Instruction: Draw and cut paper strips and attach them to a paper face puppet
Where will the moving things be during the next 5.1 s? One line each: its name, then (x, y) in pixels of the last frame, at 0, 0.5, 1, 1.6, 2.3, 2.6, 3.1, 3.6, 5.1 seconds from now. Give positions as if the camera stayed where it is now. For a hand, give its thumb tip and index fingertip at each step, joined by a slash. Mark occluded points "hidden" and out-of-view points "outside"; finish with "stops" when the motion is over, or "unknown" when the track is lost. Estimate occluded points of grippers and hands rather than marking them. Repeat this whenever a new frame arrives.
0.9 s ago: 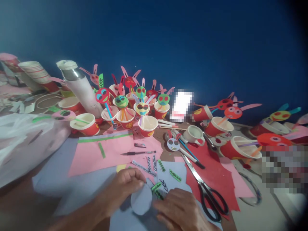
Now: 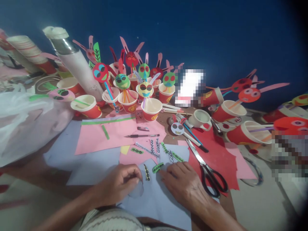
pale blue paper circle: (136, 189) (151, 173) stops
yellow patterned paper strip: (147, 173) (147, 173) (151, 165) (150, 163) (173, 142) stops
green patterned paper strip: (158, 167) (159, 162) (162, 156) (162, 156) (162, 156) (162, 156) (162, 156) (162, 156) (160, 170)
green patterned paper strip: (165, 166) (167, 160) stops
green patterned paper strip: (178, 157) (178, 157) (178, 157) (177, 156) (176, 154) (175, 154) (176, 151) (177, 148) (177, 148)
left hand: (135, 179)/(139, 183) (136, 178)/(139, 183) (134, 178)/(138, 182) (135, 179)/(138, 182) (153, 175)/(157, 177) (154, 173)/(157, 175) (156, 188)/(155, 186) (151, 172)/(156, 177) (157, 170)/(155, 177)
right hand: (167, 173)/(162, 172) (159, 181)/(151, 179) (162, 170)/(157, 166) (159, 167)/(158, 172) (180, 156)/(180, 155) (180, 155)/(179, 155) (178, 153)/(178, 154) (170, 159)/(163, 160) (165, 171)/(169, 179)

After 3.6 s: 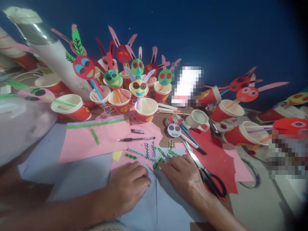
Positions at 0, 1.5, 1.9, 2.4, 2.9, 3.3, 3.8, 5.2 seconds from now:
green patterned paper strip: (157, 163) (156, 181) (156, 163) (148, 164) (141, 159) (143, 156) (146, 159) (156, 181)
left hand: (145, 182)/(151, 187) (152, 180)/(150, 188) (145, 148)/(148, 159) (154, 167)/(150, 171) (144, 161)/(141, 162) (146, 159)/(143, 161) (148, 160)/(145, 163) (156, 185)/(152, 191)
right hand: (166, 166)/(159, 166) (162, 180)/(165, 190) (163, 170)/(165, 178) (159, 176)/(162, 184) (173, 156)/(170, 153) (177, 152)/(175, 152) (164, 161)/(159, 162) (161, 173)/(162, 180)

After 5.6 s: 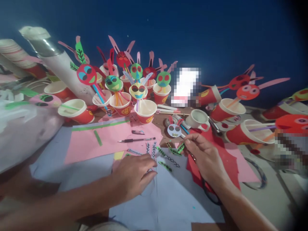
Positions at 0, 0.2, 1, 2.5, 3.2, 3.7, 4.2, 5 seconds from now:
green patterned paper strip: (181, 148) (181, 152) (172, 165) (176, 183) (172, 170) (170, 167) (169, 165) (167, 158)
green patterned paper strip: (165, 166) (165, 166) (166, 173) (166, 172) (163, 157) (163, 158) (162, 157) (159, 154)
left hand: (153, 171)/(155, 171) (159, 166)/(156, 166) (157, 165)/(157, 169) (162, 162)/(165, 164) (164, 168)/(159, 176) (165, 169)/(159, 176) (163, 169)/(158, 173) (162, 165)/(157, 170)
right hand: (185, 140)/(184, 142) (184, 142)/(183, 144) (173, 155)/(172, 156) (169, 168)/(173, 174) (169, 157)/(165, 157) (170, 156)/(168, 152) (173, 153)/(170, 148) (168, 156)/(172, 164)

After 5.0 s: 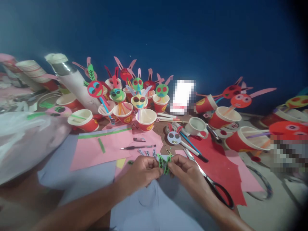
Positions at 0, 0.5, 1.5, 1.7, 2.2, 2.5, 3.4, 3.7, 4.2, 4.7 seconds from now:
green patterned paper strip: (167, 165) (170, 162) (153, 186) (144, 182) (124, 159) (120, 155) (140, 177) (140, 177) hidden hidden
green patterned paper strip: (160, 161) (132, 144) (149, 177) (148, 176) (151, 179) (151, 179) (151, 179) (151, 179) (151, 179) (155, 175)
green patterned paper strip: hidden hidden (176, 159) (176, 159) (174, 159) (174, 159) (175, 159) (174, 158) (168, 165) (155, 173)
left hand: (163, 171)/(158, 176) (136, 151)/(135, 160) (152, 194)/(149, 193) (143, 188)/(138, 189) (125, 161)/(123, 164) (123, 156)/(121, 159) (130, 175)/(132, 177) (140, 171)/(140, 174) (142, 172)/(143, 177) (144, 170)/(148, 173)
right hand: (169, 163)/(173, 170) (170, 159)/(171, 163) (151, 187)/(153, 191) (154, 183)/(151, 187) (169, 161)/(166, 162) (179, 156)/(176, 156) (183, 161)/(182, 161) (181, 160)/(181, 160) (171, 169)/(174, 172) (158, 178)/(156, 177)

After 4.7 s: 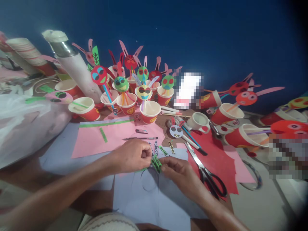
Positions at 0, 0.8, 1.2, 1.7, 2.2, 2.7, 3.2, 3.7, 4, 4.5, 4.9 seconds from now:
green patterned paper strip: (155, 165) (162, 154) (160, 157) (160, 155) stops
green patterned paper strip: (158, 163) (166, 153) (167, 155) (167, 154) (166, 154) (165, 153) stops
left hand: (146, 160)/(150, 163) (161, 155)/(160, 156) (162, 157)/(159, 160) (162, 156)/(159, 159) (160, 155)/(156, 158) (159, 155)/(155, 159) (159, 155)/(155, 158) (161, 156)/(158, 159) (162, 156)/(158, 162) stops
right hand: (160, 167)/(158, 166) (166, 158)/(168, 166) (166, 159)/(167, 165) (166, 156)/(169, 165) (164, 159)/(167, 163) (163, 159)/(167, 164) (164, 158)/(167, 164) (163, 158)/(168, 163) (165, 157)/(167, 164) (162, 161)/(164, 170) (162, 162)/(167, 172)

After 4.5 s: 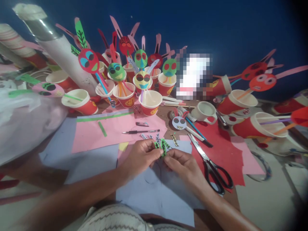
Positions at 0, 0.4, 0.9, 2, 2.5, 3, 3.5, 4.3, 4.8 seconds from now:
green patterned paper strip: (158, 147) (159, 148) (161, 150) (184, 143) stops
green patterned paper strip: (165, 147) (165, 148) (166, 148) (189, 142) (189, 141) (187, 143) stops
left hand: (162, 151)/(158, 156) (164, 150)/(160, 158) (161, 144)/(159, 157) (148, 145)/(149, 144) (126, 141)/(127, 146) (130, 145)/(134, 146) (131, 148)/(135, 150) (153, 158)/(147, 156) (137, 135)/(133, 142)
right hand: (164, 155)/(166, 164) (163, 156)/(169, 167) (163, 156)/(170, 166) (188, 149)/(195, 158) (194, 148)/(198, 155) (196, 147)/(198, 152) (174, 162)/(174, 166) (153, 147)/(155, 154) (151, 159)/(149, 156)

